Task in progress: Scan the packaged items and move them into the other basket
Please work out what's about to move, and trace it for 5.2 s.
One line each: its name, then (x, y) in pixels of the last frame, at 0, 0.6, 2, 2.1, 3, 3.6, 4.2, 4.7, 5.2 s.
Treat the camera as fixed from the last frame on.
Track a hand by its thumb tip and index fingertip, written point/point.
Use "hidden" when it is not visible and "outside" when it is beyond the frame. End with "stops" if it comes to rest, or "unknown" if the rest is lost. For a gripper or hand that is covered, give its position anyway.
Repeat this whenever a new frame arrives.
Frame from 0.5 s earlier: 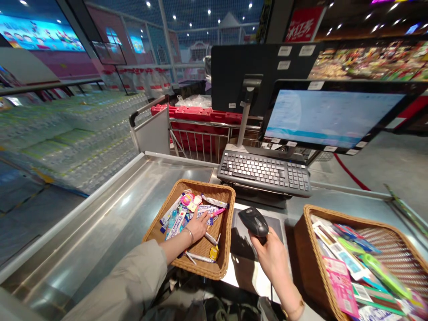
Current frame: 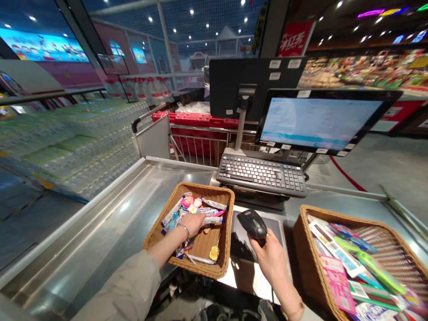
black handheld barcode scanner: (253, 226) (257, 229) (254, 237) (254, 236) (291, 232) (343, 252) (403, 276) outside outside
white and blue candy stick pack: (211, 220) (211, 212) (232, 213) (232, 213) (257, 212) (291, 222) (328, 242) (357, 267) (367, 277)
left hand: (204, 224)/(204, 220) (203, 215)/(204, 209) (222, 215)/(223, 210) (222, 215)/(223, 209) (245, 212)/(247, 207) (277, 217)/(279, 213) (311, 229)/(315, 227) (340, 250)/(345, 248) (345, 245)/(359, 249)
right hand: (255, 236)/(255, 234) (259, 242)/(258, 233) (261, 254)/(257, 244) (261, 253)/(257, 243) (293, 249)/(294, 236) (340, 263)/(345, 251) (397, 285)/(396, 279) outside outside

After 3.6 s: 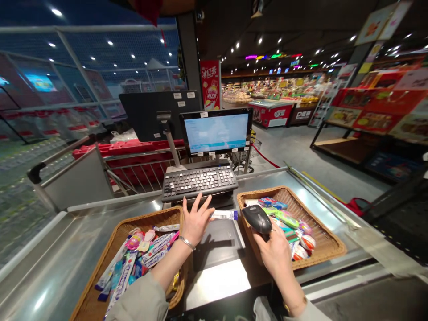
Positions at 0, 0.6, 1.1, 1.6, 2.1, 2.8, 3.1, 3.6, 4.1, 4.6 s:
black handheld barcode scanner: (257, 220) (286, 219) (304, 220) (310, 220) (277, 212) (208, 227) (194, 234) stops
white and blue candy stick pack: (223, 215) (250, 218) (273, 226) (279, 230) hidden hidden hidden hidden hidden hidden
left hand: (214, 216)/(215, 211) (240, 213)/(242, 210) (262, 220)/(264, 217) (264, 214)/(271, 213) (240, 219)/(241, 204) (164, 244)/(164, 231) (155, 259)/(156, 246) (163, 254)/(165, 255) (165, 253)/(162, 245) (144, 254)/(148, 247)
right hand: (256, 230)/(260, 219) (283, 226)/(286, 222) (301, 226)/(303, 224) (307, 226)/(310, 226) (275, 220)/(278, 216) (210, 238)/(210, 230) (195, 244)/(197, 237) (193, 244)/(195, 237) (197, 243)/(198, 236) (197, 245)/(197, 235)

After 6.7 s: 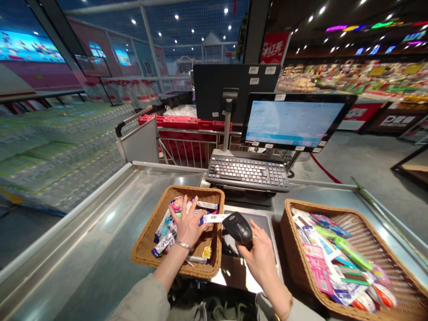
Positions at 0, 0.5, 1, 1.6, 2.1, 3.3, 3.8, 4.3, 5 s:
black handheld barcode scanner: (238, 229) (236, 231) (235, 231) (247, 225) (258, 225) (335, 247) (383, 264) outside outside
white and blue candy stick pack: (215, 218) (218, 218) (218, 218) (219, 220) (227, 220) (285, 223) (322, 234) (349, 251) (373, 266)
left hand: (207, 220)/(206, 213) (207, 219)/(207, 213) (207, 219)/(207, 213) (209, 220)/(211, 212) (215, 218)/(218, 213) (271, 216)/(273, 211) (305, 223)/(307, 219) (328, 238)/(329, 234) (347, 255)/(342, 236)
right hand: (241, 241)/(239, 232) (242, 245)/(237, 236) (240, 245)/(236, 237) (251, 239)/(249, 229) (261, 239)/(261, 228) (332, 257)/(337, 246) (377, 274)/(384, 265) (423, 294)/(424, 290) outside

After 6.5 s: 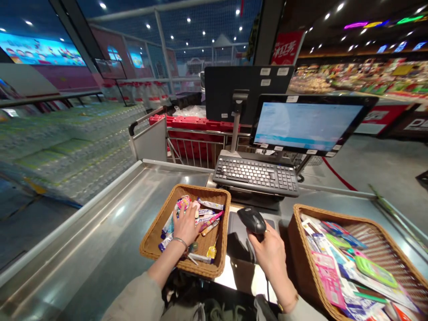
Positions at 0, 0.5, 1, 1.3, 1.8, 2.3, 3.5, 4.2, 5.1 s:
black handheld barcode scanner: (252, 221) (249, 218) (249, 216) (250, 218) (253, 220) (255, 223) (271, 240) (270, 245) (295, 243)
pastel marshmallow lollipop: (196, 208) (196, 208) (196, 208) (196, 208) (196, 207) (203, 206) (245, 214) (247, 214) (262, 215)
left hand: (200, 220)/(198, 207) (199, 215)/(192, 208) (198, 217)/(190, 209) (199, 215)/(189, 209) (196, 213)/(191, 207) (200, 214)/(198, 208) (238, 223)/(238, 212) (239, 222)/(240, 212) (254, 223)/(256, 212)
right hand: (252, 230)/(254, 225) (248, 227)/(251, 221) (248, 224)/(251, 220) (250, 226)/(252, 221) (253, 229)/(255, 225) (256, 232)/(258, 226) (277, 259)/(273, 248) (276, 261)/(272, 248) (298, 261)/(299, 245)

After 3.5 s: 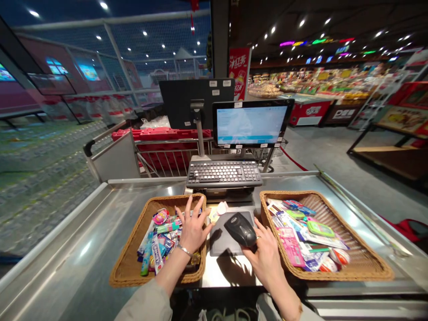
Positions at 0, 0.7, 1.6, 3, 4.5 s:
black handheld barcode scanner: (241, 229) (240, 233) (259, 226) (337, 234) (370, 239)
pastel marshmallow lollipop: (217, 212) (219, 212) (231, 209) (289, 214) hidden
left hand: (212, 222)/(211, 212) (212, 221)/(213, 212) (225, 218)/(226, 207) (282, 221)/(284, 210) (304, 211)/(306, 198)
right hand: (246, 244)/(243, 236) (245, 246)/(242, 236) (262, 240)/(263, 226) (334, 240)/(336, 237) (366, 241)/(366, 243)

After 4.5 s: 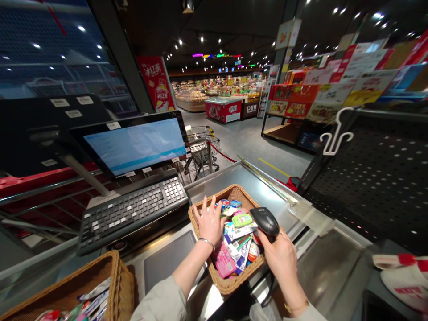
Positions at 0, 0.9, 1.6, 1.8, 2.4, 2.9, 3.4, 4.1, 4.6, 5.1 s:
black handheld barcode scanner: (265, 222) (212, 233) (156, 272) (147, 277) (138, 275) (143, 269) (146, 267) (148, 269) (153, 268) (150, 277)
left hand: (224, 217)/(222, 203) (177, 257)/(166, 237) outside/(72, 319) outside outside outside outside outside outside outside
right hand: (261, 228)/(266, 225) (207, 247)/(215, 241) (150, 290)/(163, 275) (142, 294)/(155, 279) (131, 293)/(148, 278) (136, 285)/(152, 272) (140, 282)/(154, 269) (142, 285)/(157, 271) (147, 285)/(162, 267) (147, 294)/(158, 273)

